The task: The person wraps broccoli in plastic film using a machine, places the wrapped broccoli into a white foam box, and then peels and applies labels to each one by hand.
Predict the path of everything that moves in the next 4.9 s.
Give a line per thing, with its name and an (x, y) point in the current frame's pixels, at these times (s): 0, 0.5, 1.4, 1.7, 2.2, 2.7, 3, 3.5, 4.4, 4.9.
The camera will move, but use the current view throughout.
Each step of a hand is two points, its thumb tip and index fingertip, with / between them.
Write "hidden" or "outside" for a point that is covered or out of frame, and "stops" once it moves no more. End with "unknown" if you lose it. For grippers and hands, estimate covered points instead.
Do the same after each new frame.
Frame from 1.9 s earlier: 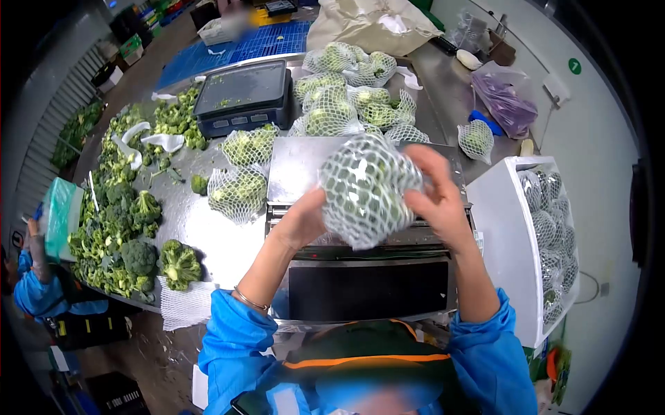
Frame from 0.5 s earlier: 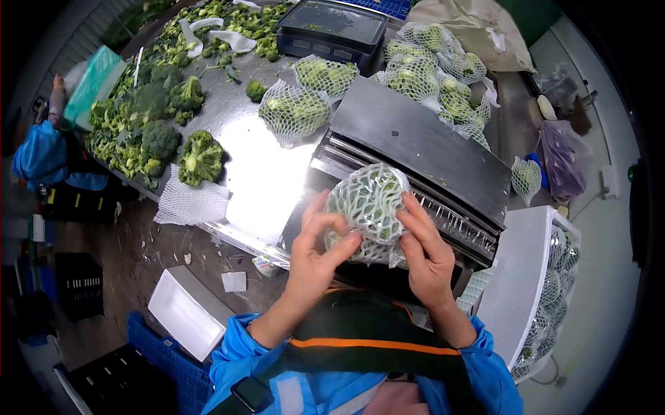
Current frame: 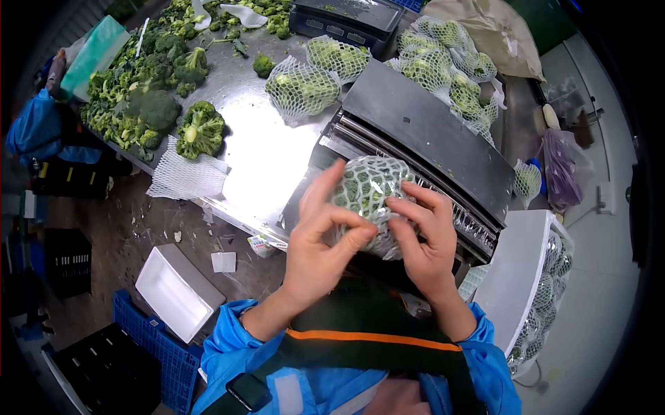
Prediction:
netted broccoli in film: (372, 202) (378, 224) (496, 128) (485, 142) (485, 149) (485, 149) (486, 145) (427, 263) (370, 308) (417, 371)
sheet of clear plastic film: hidden hidden hidden hidden (444, 198) (520, 158) (472, 155) (427, 254) hidden hidden
left hand: (370, 232)/(361, 227) (350, 235)/(346, 232) (481, 153)/(483, 86) (453, 152)/(468, 150) (395, 163)/(383, 154) (472, 85)/(479, 89) (444, 134)/(477, 117) (379, 262)/(381, 258) (348, 301)/(347, 292) (422, 321)/(422, 315)
right hand: (390, 226)/(395, 203) (402, 237)/(397, 226) (497, 162)/(514, 138) (496, 179)/(499, 175) (483, 229)/(487, 236) (573, 212)/(569, 212) (484, 167)/(498, 142) (462, 290)/(440, 283) (377, 294)/(382, 283) (476, 347)/(477, 302)

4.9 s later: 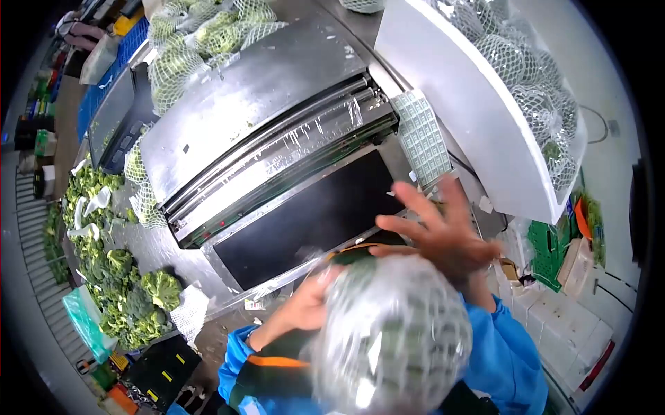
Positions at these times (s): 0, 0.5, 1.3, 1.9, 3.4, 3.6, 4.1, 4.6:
netted broccoli in film: (391, 337) (359, 207) (608, 139) (570, 136) (570, 126) (576, 131) (572, 126) (575, 131)
netted broccoli in film: hidden hidden (605, 121) (563, 104) (563, 83) (569, 85) (550, 107) (554, 96)
left hand: (349, 289)/(361, 267) (299, 204)/(334, 195) (581, 152)/(591, 140) (553, 115)/(565, 95) (562, 87)/(556, 58) (566, 99)/(569, 61) (545, 108)/(559, 99) (548, 107)/(567, 85)
right hand: (412, 295)/(375, 225) (451, 199)/(416, 171) (605, 155)/(615, 152) (578, 112)/(574, 103) (570, 142)/(570, 113) (579, 146)/(587, 118) (573, 133)/(583, 113) (576, 131)/(583, 112)

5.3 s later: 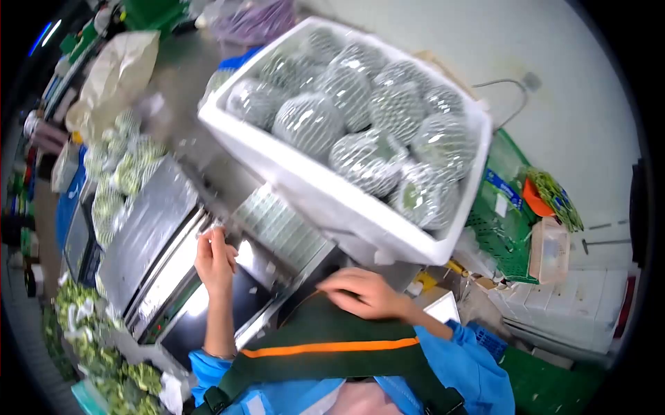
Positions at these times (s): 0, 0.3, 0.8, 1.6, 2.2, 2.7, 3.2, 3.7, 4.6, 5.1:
strip of product labels: hidden (218, 380) (218, 380) (288, 321) (330, 283) (392, 308) (417, 274) (423, 273) (404, 260) (393, 279)
green and white label: hidden hidden hidden hidden (481, 148) (472, 141) (459, 139) stops
left hand: (218, 231)/(227, 232) (207, 340)/(215, 342) (207, 392)/(212, 391) (261, 346)/(257, 337) (384, 308)/(381, 285) (410, 300)/(405, 291) (436, 286)/(444, 273) (422, 293)/(417, 279) (413, 290)/(405, 264) (405, 305)/(389, 278)
right hand: (348, 290)/(340, 282) (308, 256)/(305, 240) (238, 287)/(230, 282) (264, 360)/(259, 352) (485, 143)/(480, 128) (471, 138)/(460, 121) (491, 246)/(477, 202) (440, 288)/(425, 268) (442, 273)/(443, 260) (486, 196)/(484, 183)

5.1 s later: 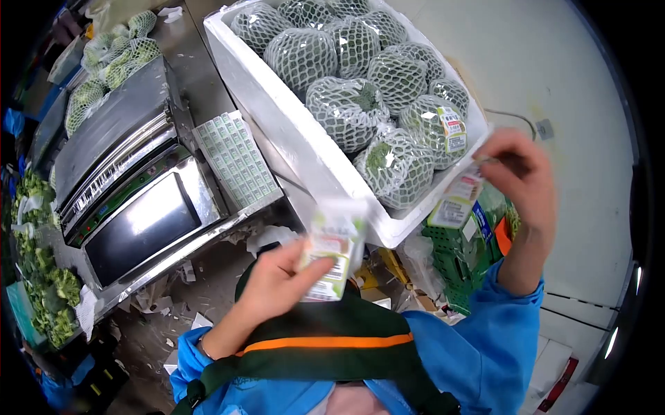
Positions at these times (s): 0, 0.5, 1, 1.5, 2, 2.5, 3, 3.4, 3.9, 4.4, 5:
strip of product labels: (332, 254) (340, 256) (269, 239) (273, 216) (293, 226) (212, 155) (246, 185) (204, 152) (216, 162) (194, 151) (285, 71)
green and white label: (458, 197) (406, 173) stops
green and white label: hidden hidden (309, 192) (346, 111) stops
left hand: (331, 271)/(324, 235) (325, 257)/(330, 236) (293, 233)/(253, 168) (274, 243)/(261, 210) (289, 231)/(290, 209) (208, 173)/(218, 155) (235, 184)/(242, 178) (208, 167)/(213, 140) (224, 167)/(231, 161) (194, 173)/(194, 139) (256, 184)/(258, 172)
right hand: (467, 173)/(469, 155) (414, 210)/(415, 161) (324, 172)/(315, 159) (351, 112)/(346, 75) (319, 227)/(285, 184) (222, 168)/(207, 138) (240, 98)/(225, 82) (212, 154)/(205, 133) (225, 148)/(204, 132) (290, 46)/(276, 18) outside

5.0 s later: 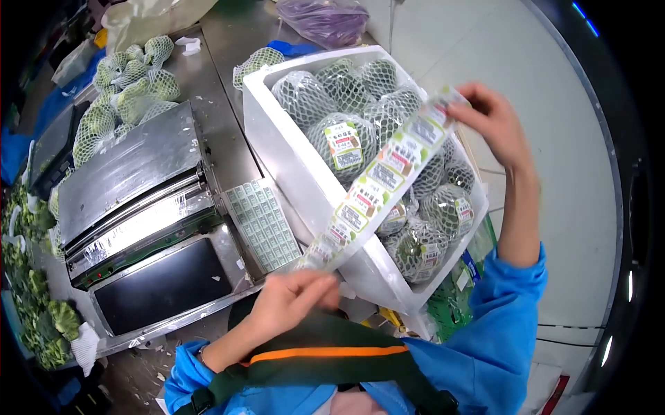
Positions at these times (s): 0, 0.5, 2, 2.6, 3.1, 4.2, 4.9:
strip of product labels: (369, 197) (334, 242) (264, 250) (292, 235) (283, 226) (367, 229) (360, 234)
green and white label: (442, 107) (418, 120) hidden hidden (393, 126) stops
green and white label: hidden hidden hidden hidden (326, 83) (311, 91) (311, 91)
left hand: (334, 287)/(330, 273) (329, 261)/(327, 246) (256, 261)/(258, 243) (287, 229)/(291, 226) (287, 233)/(279, 211) (358, 234)/(360, 217) (360, 262)/(359, 222)
right hand: (440, 129)/(436, 123) (422, 112)/(417, 103) (316, 75)/(315, 70) (318, 64)/(318, 62) (325, 82)/(321, 67) (390, 234)/(383, 201) (438, 164)/(441, 143)

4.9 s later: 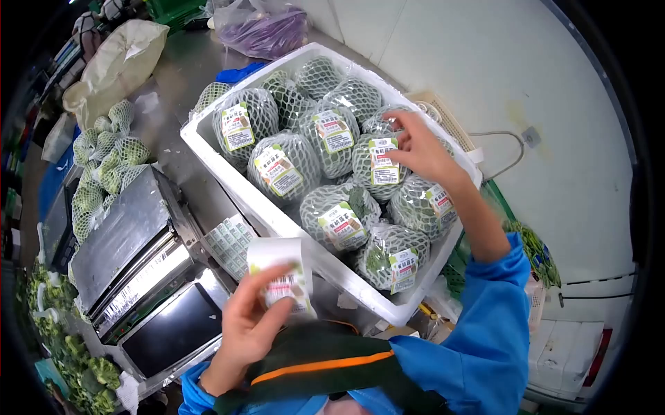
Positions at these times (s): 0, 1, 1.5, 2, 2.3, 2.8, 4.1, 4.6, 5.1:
strip of product labels: (281, 275) (284, 214) (254, 220) (263, 224) (293, 268) (286, 271) (212, 226) (259, 256) (264, 224)
green and white label: hidden hidden (357, 96) (342, 90) stops
green and white label: hidden hidden hidden hidden hidden hidden (318, 74) (300, 69) (300, 69)
left hand: (287, 302)/(278, 263) (260, 254)/(267, 248) (240, 258)/(223, 197) (252, 237)/(260, 218) (288, 256)/(290, 256) (279, 252)/(282, 251) (201, 237)/(207, 217) (257, 230)/(262, 232) (280, 233)/(280, 226)
right hand: (389, 157)/(387, 131) (287, 137)/(279, 140) (360, 79)/(353, 74) (349, 118)/(338, 80) (308, 85)/(303, 74) (268, 94)/(263, 85) (323, 66)/(328, 43) (289, 144)/(280, 124) (280, 194)/(264, 183)

